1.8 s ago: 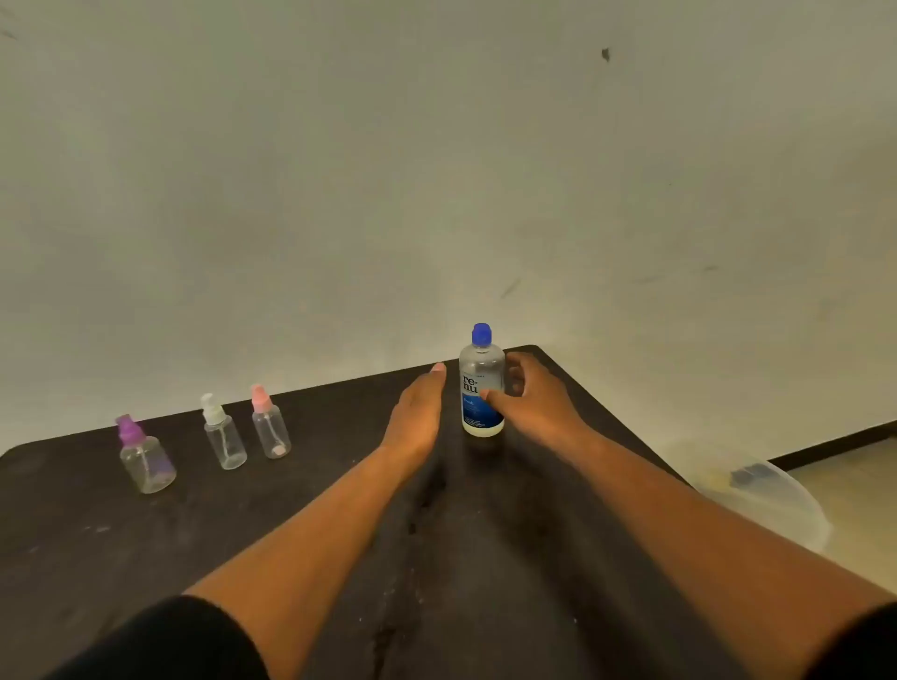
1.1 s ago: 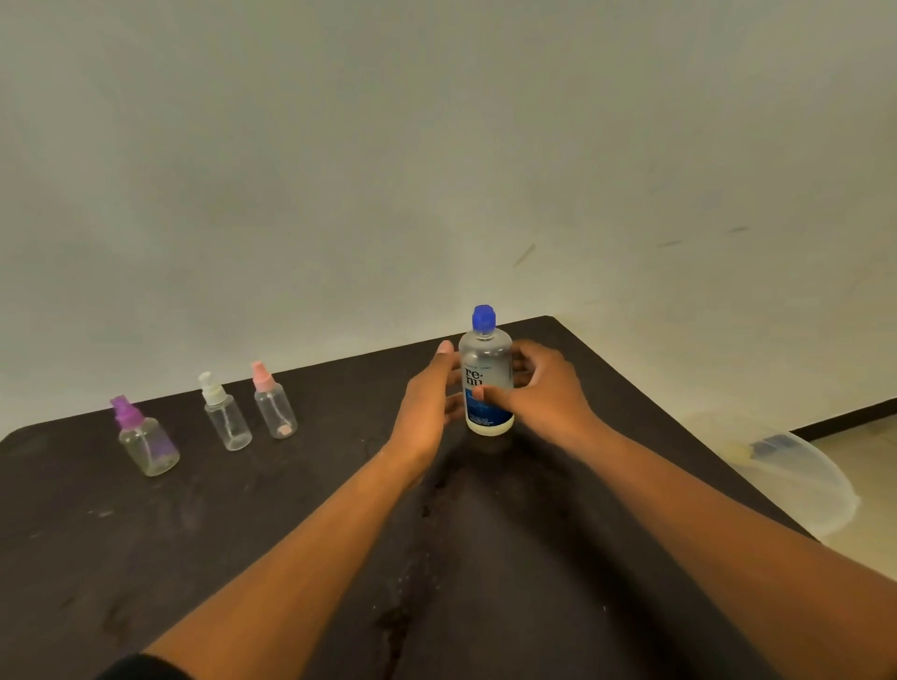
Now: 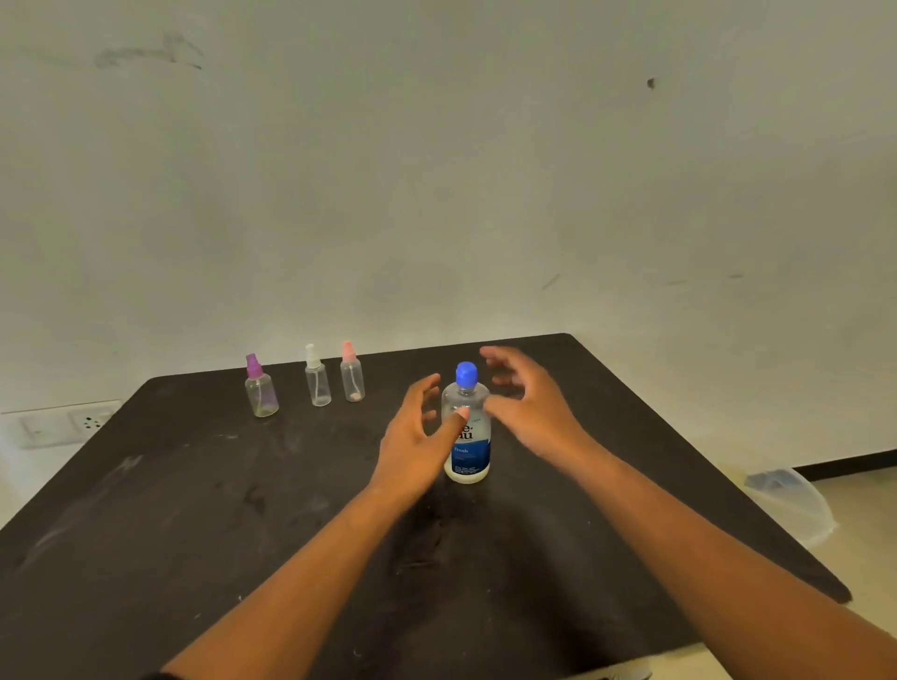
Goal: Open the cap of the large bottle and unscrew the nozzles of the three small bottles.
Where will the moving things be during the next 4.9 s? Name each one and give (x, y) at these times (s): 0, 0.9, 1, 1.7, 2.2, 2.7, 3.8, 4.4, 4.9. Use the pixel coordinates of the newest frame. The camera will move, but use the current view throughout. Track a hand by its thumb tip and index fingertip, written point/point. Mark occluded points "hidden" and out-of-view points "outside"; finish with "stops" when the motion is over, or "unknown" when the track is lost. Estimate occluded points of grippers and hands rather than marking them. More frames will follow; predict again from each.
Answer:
large Renu bottle with blue label: (467, 433) (467, 434) (467, 434) (468, 434) (469, 434) (468, 432) (477, 412) stops
blue bottle cap: (467, 374) (466, 373) (466, 373) (467, 372) (465, 373) (477, 351) (519, 442) stops
left hand: (464, 409)/(438, 372) (475, 404)/(459, 373) (474, 405)/(458, 372) (476, 405)/(458, 373) (475, 408)/(457, 373) (481, 402)/(461, 372) (498, 414)/(466, 375) (352, 353)/(347, 347) (356, 339)/(346, 335)
right hand: (478, 398)/(481, 349) (454, 383)/(463, 364) (461, 382)/(461, 367) (455, 376)/(458, 364) (463, 383)/(455, 363) (474, 355)/(472, 335) (517, 451)/(522, 443) (388, 454)/(387, 446) (364, 415)/(366, 398)

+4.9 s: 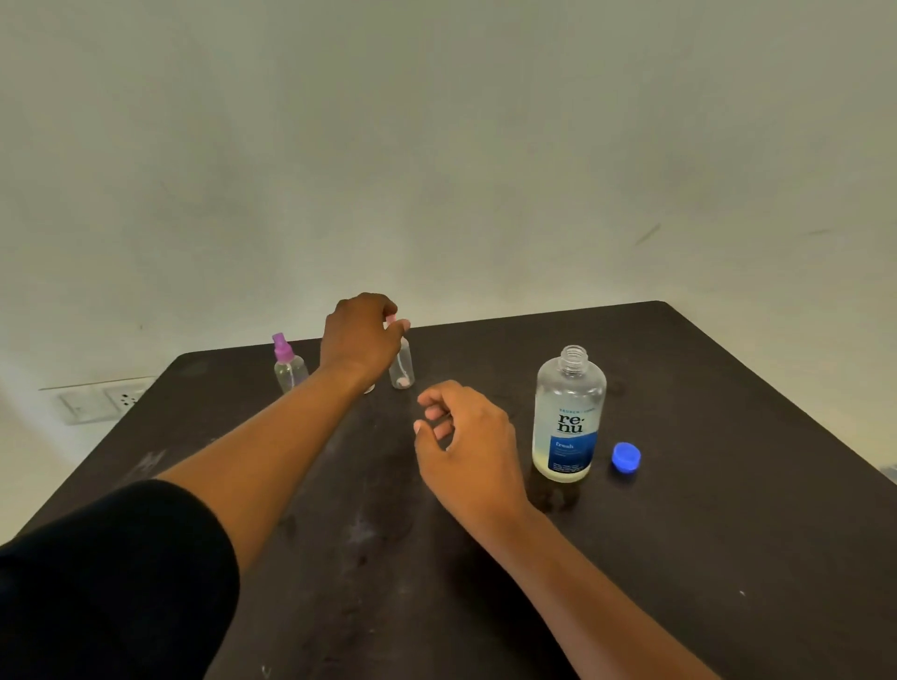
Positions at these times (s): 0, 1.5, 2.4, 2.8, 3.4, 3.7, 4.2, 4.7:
small clear bottle with purple tint: (292, 373) (292, 373) (292, 373) (292, 373) (292, 373) (292, 373) (289, 379) (187, 502)
purple spray nozzle: (282, 346) (282, 346) (282, 346) (282, 346) (282, 346) (282, 346) (273, 344) (157, 447)
small slim clear bottle: (359, 373) (359, 373) (360, 368) (343, 381) (337, 494) (315, 493) (320, 486) (320, 486)
white spray nozzle: (351, 337) (351, 337) (349, 331) (319, 333) (318, 457) (303, 461) (299, 452) (299, 452)
small clear bottle with pink bit inside: (401, 362) (427, 454) stops
pink spray nozzle: (394, 324) (423, 418) (416, 416) stops
left hand: (403, 315)/(391, 309) (380, 421)/(384, 400) (358, 331)/(348, 333) (334, 339)/(328, 335) (259, 383)/(278, 393) (286, 363)/(258, 347) (298, 368)/(279, 356) (206, 488)/(187, 454)
right hand: (417, 420)/(419, 398) (411, 461)/(423, 431) (395, 449)/(425, 395) (393, 420)/(408, 392) (307, 508)/(332, 472) (287, 503)/(311, 473) (276, 500)/(322, 434) (184, 566)/(202, 469)

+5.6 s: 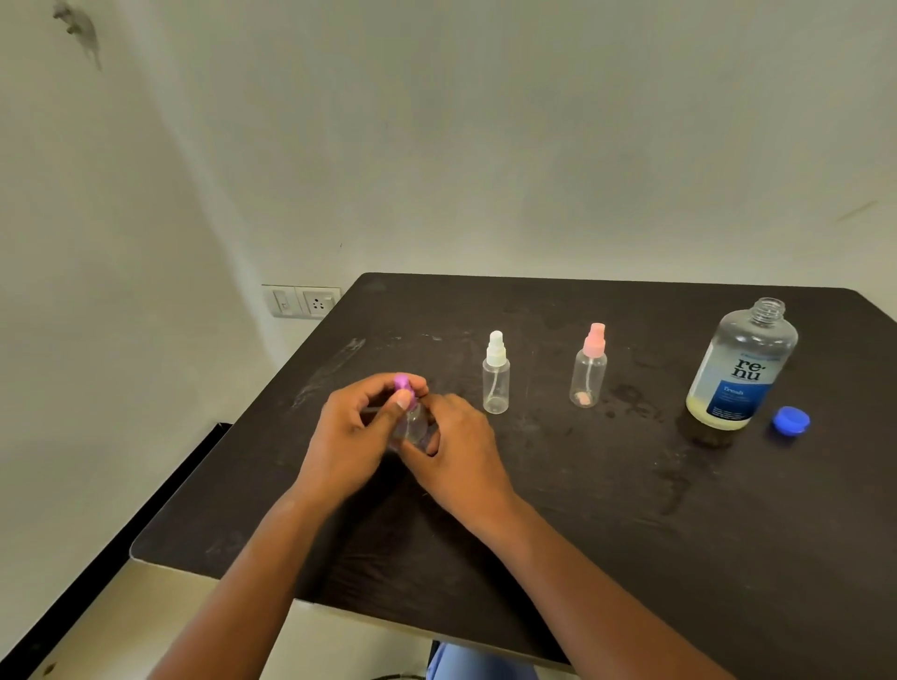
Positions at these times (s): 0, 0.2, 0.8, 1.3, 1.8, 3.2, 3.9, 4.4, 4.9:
small clear bottle with purple tint: (413, 423) (413, 426) (424, 436) (426, 443) (426, 441) (426, 427) (418, 443) (442, 458) (442, 458)
purple spray nozzle: (404, 384) (402, 386) (408, 387) (406, 390) (416, 381) (416, 454) (415, 458) (422, 469) (421, 463)
left hand: (402, 393)/(421, 379) (405, 396)/(419, 379) (421, 394)/(411, 380) (428, 393)/(403, 383) (422, 400)/(420, 377) (431, 456)/(396, 481) (417, 452)/(395, 478) (418, 440)/(392, 467) (399, 390)/(389, 432)
right hand: (389, 431)/(408, 410) (395, 432)/(408, 410) (414, 428)/(426, 432) (415, 431)/(423, 428) (414, 428)/(428, 428) (413, 413)/(429, 365) (410, 426)/(424, 376) (414, 410)/(439, 366) (487, 379)/(508, 343)

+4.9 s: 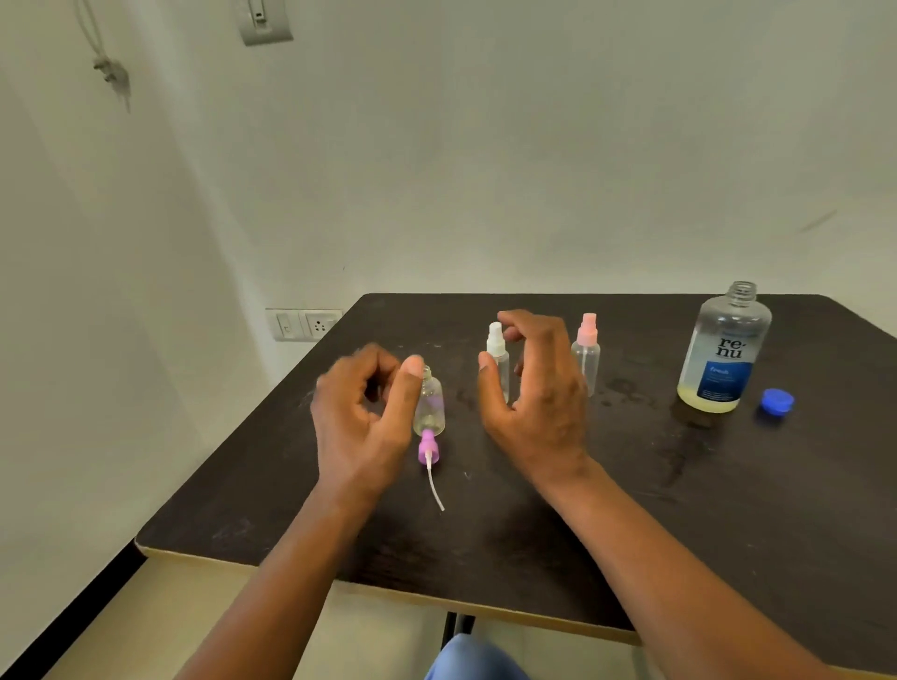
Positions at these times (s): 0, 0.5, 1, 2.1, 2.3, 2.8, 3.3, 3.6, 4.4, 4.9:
small slim clear bottle: (499, 373) (499, 373) (528, 357) (545, 357) (543, 357) (540, 358) (532, 360) (531, 358) (518, 365) (515, 365)
white spray nozzle: (495, 338) (495, 338) (515, 316) (539, 308) (544, 308) (540, 308) (530, 311) (528, 313) (486, 250) (500, 405)
left hand: (411, 354)/(401, 396) (508, 335)/(495, 317) (521, 325)/(517, 320) (541, 327)/(546, 322) (558, 323)/(542, 325) (542, 313)/(539, 311) (532, 320)/(528, 312) (529, 325)/(527, 297) (508, 249)/(490, 254) (527, 409)/(492, 394)
right hand: (491, 353)/(509, 317) (489, 368)/(532, 316) (497, 355)/(511, 336) (519, 351)/(533, 346) (519, 350)/(534, 350) (512, 350)/(529, 349) (502, 356)/(525, 352) (502, 358)/(524, 348) (497, 371)/(518, 351) (508, 373)/(516, 349)

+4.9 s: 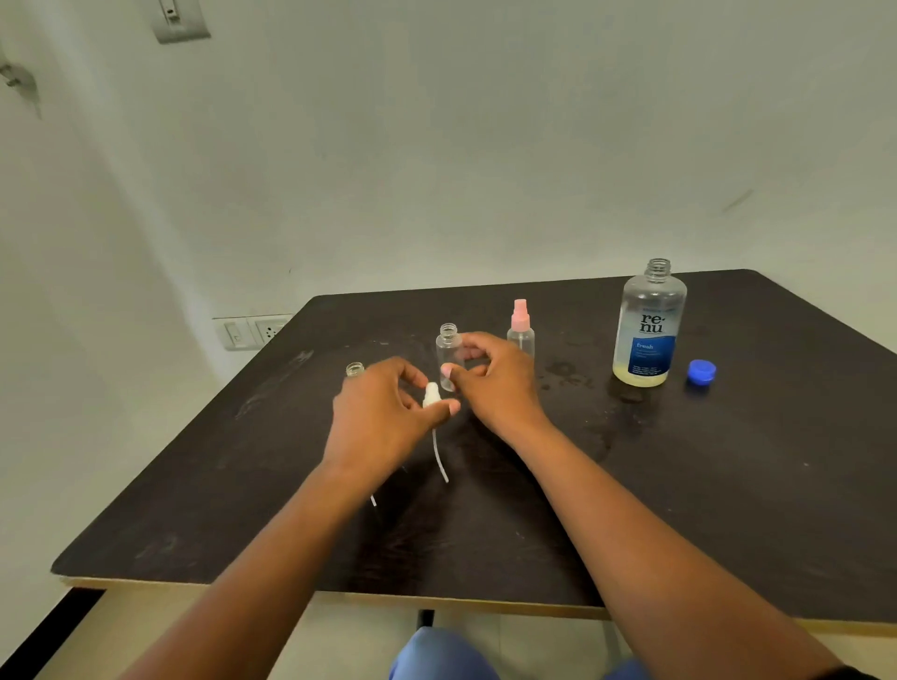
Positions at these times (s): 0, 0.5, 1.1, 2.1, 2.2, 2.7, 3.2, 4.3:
white spray nozzle: (432, 397) (442, 409) (445, 410) hidden hidden hidden hidden hidden
small clear bottle with pink bit inside: (523, 345) (523, 345) (523, 345) (525, 348) (525, 347) (547, 360) stops
pink spray nozzle: (520, 314) (520, 314) (520, 314) (520, 315) (519, 315) (538, 312) (542, 302) (534, 309)
left hand: (459, 398)/(425, 387) (457, 406)/(433, 401) (467, 409)/(436, 388) (500, 321)/(511, 307) (516, 324)/(513, 298) (543, 305)/(550, 317) (563, 299)/(545, 309) (550, 317)/(529, 303)
right hand: (445, 365)/(451, 340) (436, 380)/(445, 353) (444, 381)/(454, 344) (503, 349)/(525, 326) (508, 356)/(523, 341) (537, 363)/(537, 343) (533, 352)/(540, 353) (522, 362)/(536, 336)

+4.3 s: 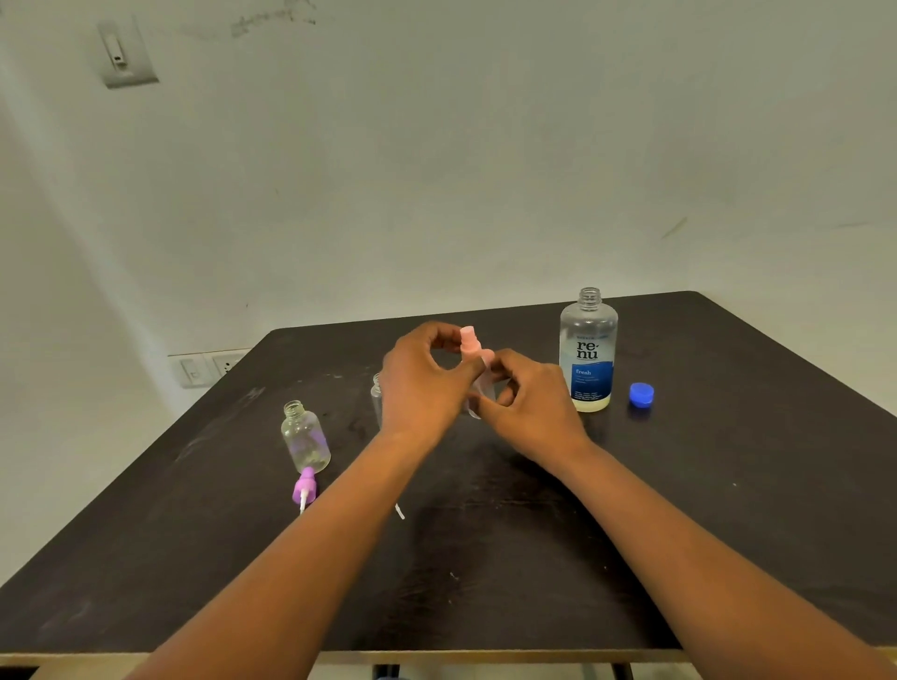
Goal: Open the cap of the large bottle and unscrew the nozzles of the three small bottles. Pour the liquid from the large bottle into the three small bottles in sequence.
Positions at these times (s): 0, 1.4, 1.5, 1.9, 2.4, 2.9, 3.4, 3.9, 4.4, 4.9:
small clear bottle with pink bit inside: (482, 388) (472, 388) (470, 390) (471, 392) (471, 391) (470, 392) (472, 397) (472, 397) (492, 376) (539, 319)
pink spray nozzle: (469, 341) (449, 415) (449, 417) (454, 422) (450, 421) (444, 422) (441, 431) stops
left hand: (485, 348)/(465, 335) (478, 423)/(442, 412) (473, 420)/(438, 415) (463, 409)/(437, 410) (466, 411)/(432, 407) (473, 422)/(424, 424) (468, 395)/(423, 385) (492, 384)/(461, 359) (509, 363)/(490, 356) (559, 304)/(532, 256)
right hand: (462, 394)/(477, 367) (459, 403)/(475, 362) (460, 407)/(472, 365) (458, 408)/(471, 368) (457, 404)/(473, 365) (458, 402)/(476, 365) (467, 383)/(493, 352) (547, 304)/(563, 288) (591, 303)/(614, 280) (571, 342)/(600, 294)

